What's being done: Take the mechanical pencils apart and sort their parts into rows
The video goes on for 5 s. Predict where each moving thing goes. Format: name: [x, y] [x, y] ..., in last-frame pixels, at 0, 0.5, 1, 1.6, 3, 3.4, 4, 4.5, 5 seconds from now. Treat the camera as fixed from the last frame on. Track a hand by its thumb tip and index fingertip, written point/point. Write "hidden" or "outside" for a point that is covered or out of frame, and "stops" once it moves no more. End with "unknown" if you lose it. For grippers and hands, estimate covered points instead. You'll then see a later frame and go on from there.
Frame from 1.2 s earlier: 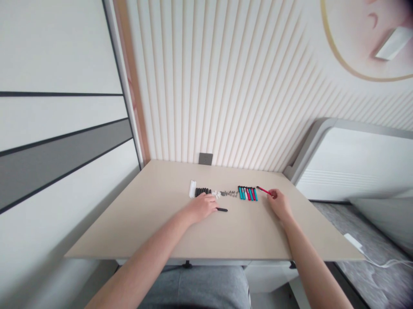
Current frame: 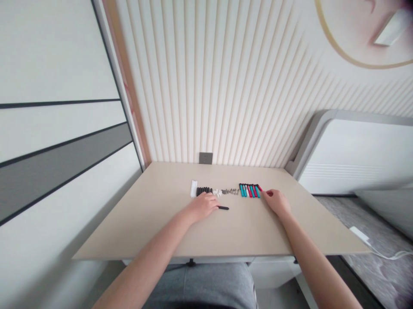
thin white tube: hidden hidden hidden [214, 199] [184, 180] [189, 185] [192, 188] stops
black pencil grip section: [223, 208] [223, 208] [222, 200] [223, 199] [230, 202] [230, 202] [230, 201] [225, 200] [226, 204]
left hand: [219, 208]/[220, 208] [219, 208]/[220, 208] [216, 201]/[219, 201] [214, 200]/[217, 201] [181, 183]/[183, 182] [188, 187]/[188, 187] [191, 188]/[192, 187] [208, 195]/[211, 196] [214, 204]/[215, 206]
right hand: [263, 192]/[265, 196] [261, 193]/[259, 191] [231, 198]/[227, 194] [224, 202]/[218, 199] [225, 200]/[222, 202] [225, 201]/[221, 202] [226, 202]/[221, 201] [225, 202]/[220, 202] [222, 206]/[219, 206]

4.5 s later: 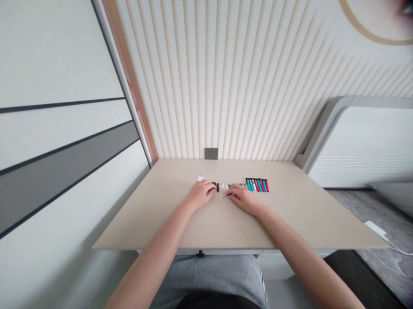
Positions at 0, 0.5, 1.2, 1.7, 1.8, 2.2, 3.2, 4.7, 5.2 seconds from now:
black pencil grip section: [231, 194] [233, 198] [233, 202] [231, 202] [230, 202] [217, 184] [230, 184] [205, 183] [203, 186]
left hand: [215, 190]/[217, 191] [221, 198]/[221, 200] [227, 204]/[230, 198] [227, 204]/[228, 203] [226, 203]/[227, 203] [215, 186]/[217, 185] [202, 183]/[207, 179] [201, 187]/[206, 183] [200, 186]/[205, 184]
right hand: [231, 196]/[226, 196] [228, 200]/[226, 200] [237, 187]/[236, 189] [237, 189]/[239, 190] [237, 189]/[239, 191] [235, 188]/[234, 187] [235, 183]/[234, 182] [206, 179]/[205, 181] [202, 181]/[202, 182]

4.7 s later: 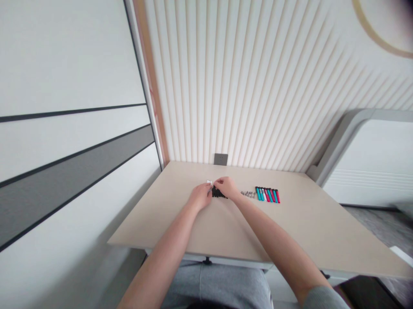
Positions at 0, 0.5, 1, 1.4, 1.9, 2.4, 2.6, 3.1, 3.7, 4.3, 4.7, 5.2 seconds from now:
left hand: [211, 192]/[215, 188] [209, 190]/[214, 188] [209, 191]/[213, 187] [209, 190]/[213, 188] [209, 189]/[213, 188] [207, 190]/[212, 187] [206, 186]/[211, 183] [199, 177]/[201, 175] [198, 174]/[200, 176] [199, 177]/[200, 180] [201, 179]/[204, 181] [209, 194]/[216, 183]
right hand: [216, 184]/[214, 186] [212, 185]/[211, 187] [215, 191]/[213, 191] [217, 196]/[214, 193] [214, 196]/[213, 193] [218, 195]/[219, 192] [229, 186]/[227, 183] [266, 181]/[259, 178] [283, 182]/[277, 180] [284, 185]/[279, 184] [281, 188]/[277, 188] [281, 189]/[278, 190]

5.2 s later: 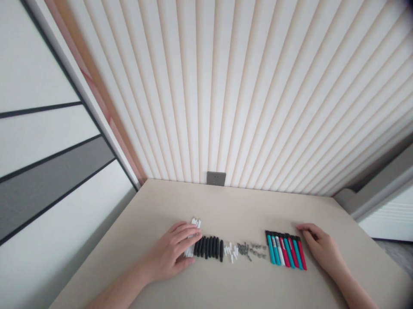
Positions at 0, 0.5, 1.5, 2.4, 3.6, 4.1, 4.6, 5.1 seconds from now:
black pencil grip section: hidden hidden hidden [210, 260] [214, 261] [202, 233] [200, 244] [201, 240]
teal pencil barrel: [270, 248] [270, 248] [270, 248] [270, 248] [270, 248] [271, 242] [272, 236] [275, 246]
left hand: [193, 258]/[204, 237] [193, 261]/[205, 239] [194, 256]/[205, 241] [206, 262]/[214, 254] [206, 259]/[211, 257] [198, 242]/[204, 232] [197, 249]/[204, 243] [199, 250]/[205, 242]
right hand: [304, 231]/[297, 229] [302, 231]/[295, 228] [304, 231]/[296, 227] [218, 267]/[215, 269] [225, 272]/[221, 267] [253, 238]/[249, 238] [267, 232]/[265, 229] [270, 228]/[268, 224]

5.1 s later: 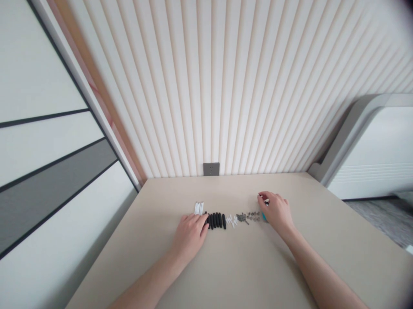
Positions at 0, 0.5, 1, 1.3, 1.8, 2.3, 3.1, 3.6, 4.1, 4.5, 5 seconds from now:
teal pencil barrel: [265, 210] [263, 210] [239, 210] [215, 226] [208, 225] [202, 208] [207, 214] [201, 208] [194, 205] stops
left hand: [205, 224]/[209, 217] [207, 224]/[210, 216] [211, 225]/[213, 214] [214, 230]/[215, 226] [212, 231]/[217, 224] [203, 213]/[202, 208] [207, 218]/[207, 216] [202, 212]/[202, 214] [197, 208]/[196, 211] stops
right hand: [260, 198]/[258, 197] [257, 197]/[255, 195] [248, 201]/[246, 200] [230, 223]/[229, 223] [223, 235]/[221, 235] [221, 228]/[216, 218] [231, 216]/[228, 207] [216, 228]/[212, 214] [200, 232]/[199, 219] [203, 227]/[198, 218] [204, 226]/[203, 216]

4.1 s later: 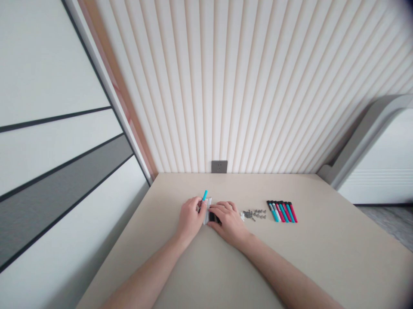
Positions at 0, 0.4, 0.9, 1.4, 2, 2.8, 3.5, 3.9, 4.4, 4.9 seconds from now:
teal pencil barrel: [204, 198] [205, 199] [206, 199] [206, 200] [207, 201] [212, 203] [213, 203] [214, 204] [218, 210] [217, 211]
left hand: [206, 202]/[205, 205] [206, 203]/[205, 206] [208, 203]/[207, 206] [208, 204]/[207, 207] [209, 204]/[209, 208] [213, 207]/[212, 209] [213, 208]/[212, 210] [213, 208]/[213, 210] [216, 214]/[216, 210] [216, 214]/[214, 213]
right hand: [209, 224]/[208, 212] [211, 220]/[207, 211] [212, 218]/[211, 210] [217, 217]/[215, 209] [224, 215]/[220, 209] [221, 221]/[217, 213] [219, 221]/[218, 219] [246, 208]/[243, 211] [242, 220]/[238, 220] [242, 219]/[240, 218]

